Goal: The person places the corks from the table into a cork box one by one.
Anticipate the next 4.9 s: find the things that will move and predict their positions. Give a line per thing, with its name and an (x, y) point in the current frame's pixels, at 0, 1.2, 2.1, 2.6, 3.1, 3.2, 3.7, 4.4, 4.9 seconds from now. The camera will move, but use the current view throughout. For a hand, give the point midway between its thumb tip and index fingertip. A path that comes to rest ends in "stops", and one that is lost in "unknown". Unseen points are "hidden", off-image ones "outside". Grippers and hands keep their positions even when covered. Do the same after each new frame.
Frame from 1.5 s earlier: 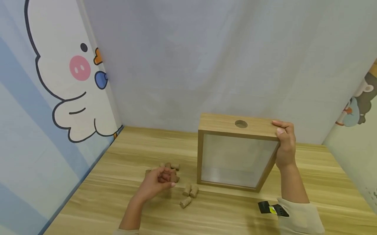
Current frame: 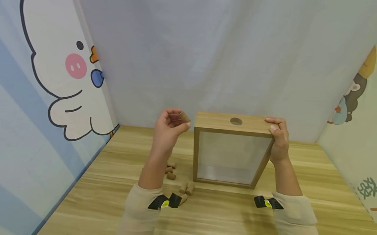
dark brown cork: (185, 119) (239, 114) (234, 176) stops
light tan cork: (183, 187) (183, 187) (183, 187) (183, 187) (183, 187) (183, 187) (184, 186) (178, 182) (178, 172)
left hand: (184, 118) (235, 113) (217, 146) (202, 167) (188, 177) (186, 178) (183, 182) (176, 179) (177, 170)

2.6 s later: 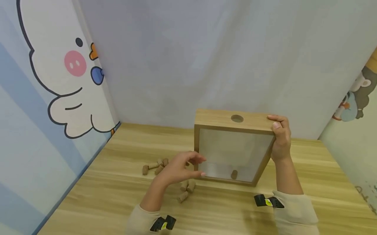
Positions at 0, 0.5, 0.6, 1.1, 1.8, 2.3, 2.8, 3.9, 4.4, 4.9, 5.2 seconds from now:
light tan cork: (184, 185) (184, 185) (184, 185) (185, 183) (178, 180) (179, 169) (178, 152) (189, 111) (212, 97) (234, 105) (237, 108)
left hand: (202, 165) (188, 174) (186, 176) (183, 179) (177, 177) (178, 167) (177, 150) (191, 110) (213, 100) (232, 107) (235, 111)

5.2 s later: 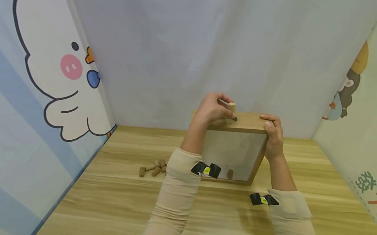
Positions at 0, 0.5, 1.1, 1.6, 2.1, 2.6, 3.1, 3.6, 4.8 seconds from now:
light tan cork: (232, 109) (205, 165) stops
light tan cork: (188, 187) (188, 187) (188, 187) (188, 187) (188, 187) (188, 187) (188, 185) (180, 177) (178, 152)
left hand: (229, 111) (224, 119) (209, 154) (197, 171) (188, 179) (188, 181) (186, 180) (180, 172) (177, 149)

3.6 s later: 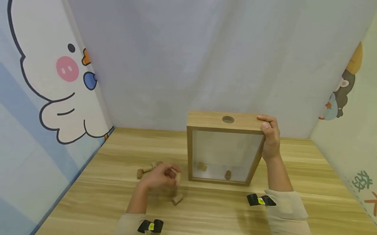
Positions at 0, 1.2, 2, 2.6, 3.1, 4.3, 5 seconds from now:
light tan cork: (178, 178) (175, 153) (186, 122) (210, 112) (226, 110) (228, 167) (228, 167)
left hand: (178, 174) (175, 151) (186, 122) (208, 115) (223, 112) (214, 129) (199, 166)

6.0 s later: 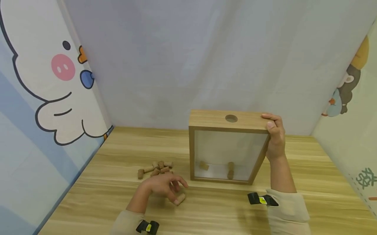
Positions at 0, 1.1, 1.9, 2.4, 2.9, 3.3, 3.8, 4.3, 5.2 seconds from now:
light tan cork: (180, 199) (178, 192) (185, 162) (189, 148) (191, 133) (205, 122) (223, 112) (229, 113) (198, 167)
left hand: (181, 190) (178, 186) (184, 158) (186, 146) (191, 132) (204, 123) (221, 112) (227, 113) (213, 128)

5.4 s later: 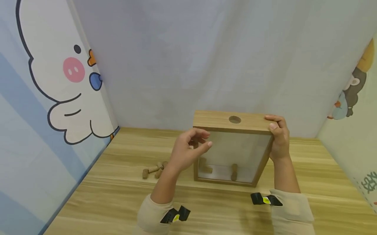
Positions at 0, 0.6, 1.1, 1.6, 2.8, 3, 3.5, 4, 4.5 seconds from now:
brown cork: (174, 174) (174, 174) (174, 174) (174, 174) (178, 175) (179, 169) (181, 155) (182, 147) (182, 140)
left hand: (208, 138) (191, 158) (182, 171) (176, 171) (179, 172) (178, 167) (182, 154) (183, 145) (184, 138)

